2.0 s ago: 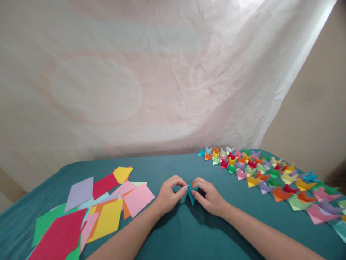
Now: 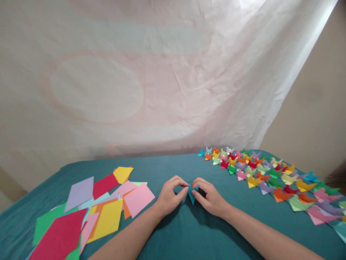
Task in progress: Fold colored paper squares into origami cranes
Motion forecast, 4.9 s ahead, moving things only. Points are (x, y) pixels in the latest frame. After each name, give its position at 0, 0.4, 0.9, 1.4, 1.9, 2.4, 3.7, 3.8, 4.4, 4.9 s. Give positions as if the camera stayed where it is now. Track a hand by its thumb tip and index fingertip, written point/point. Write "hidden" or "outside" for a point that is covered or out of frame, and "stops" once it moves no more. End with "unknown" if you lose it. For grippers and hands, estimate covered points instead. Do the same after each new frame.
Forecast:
right hand: (194, 192)/(193, 194) (194, 192)/(193, 194) (194, 191)/(193, 192) (193, 193)/(193, 196) (193, 192)/(193, 195) (193, 190)/(193, 192) (194, 190)/(193, 191) (194, 191)/(193, 192) (192, 193)/(191, 192) (190, 203)/(189, 191)

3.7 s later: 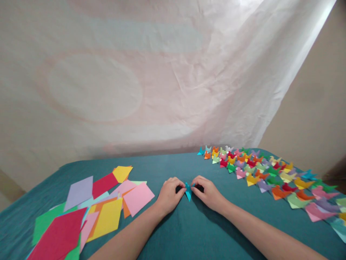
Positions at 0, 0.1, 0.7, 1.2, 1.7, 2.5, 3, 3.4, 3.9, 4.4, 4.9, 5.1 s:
teal origami crane: (188, 191) (189, 192) (188, 191) (189, 190) (189, 191) (188, 189) (189, 191) (188, 187) stops
right hand: (193, 188)/(192, 189) (193, 189)/(192, 190) (191, 191)/(190, 191) (190, 201)/(189, 189) (191, 202)/(186, 188) (190, 199)/(187, 181) (193, 190)/(192, 192) (192, 190)/(190, 190) (192, 188)/(192, 192) (192, 187)/(193, 193) (192, 189)/(195, 193) (192, 189)/(197, 195)

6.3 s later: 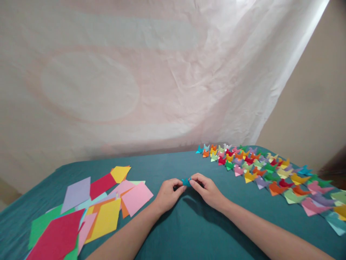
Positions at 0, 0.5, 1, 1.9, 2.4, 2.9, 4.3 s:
teal origami crane: (187, 183) (187, 184) (188, 188) (188, 187) (188, 187) (212, 190) outside
left hand: (185, 187)/(186, 192) (184, 184)/(185, 181) (185, 191)/(187, 189) (178, 189)/(183, 178) (177, 187)/(182, 177) (182, 194)/(184, 187) (181, 223)/(184, 205)
right hand: (191, 183)/(190, 185) (192, 184)/(192, 186) (191, 190)/(188, 189) (188, 195)/(187, 178) (191, 188)/(190, 183) (212, 190)/(211, 188) outside

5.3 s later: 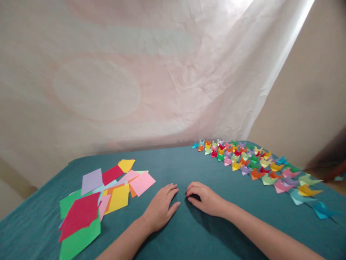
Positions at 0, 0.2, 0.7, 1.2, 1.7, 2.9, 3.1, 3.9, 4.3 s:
pink paper square: (142, 183) (142, 183) (142, 183) (142, 183) (142, 183) (143, 183) (143, 183) (145, 188) (147, 191)
left hand: (178, 204)/(180, 191) (162, 190)/(162, 181) (143, 190)/(140, 182) (145, 188)/(143, 188) (143, 192)/(141, 178) (140, 189)/(137, 173) (141, 189)/(140, 174) (138, 203)/(143, 180) (141, 177)/(144, 170)

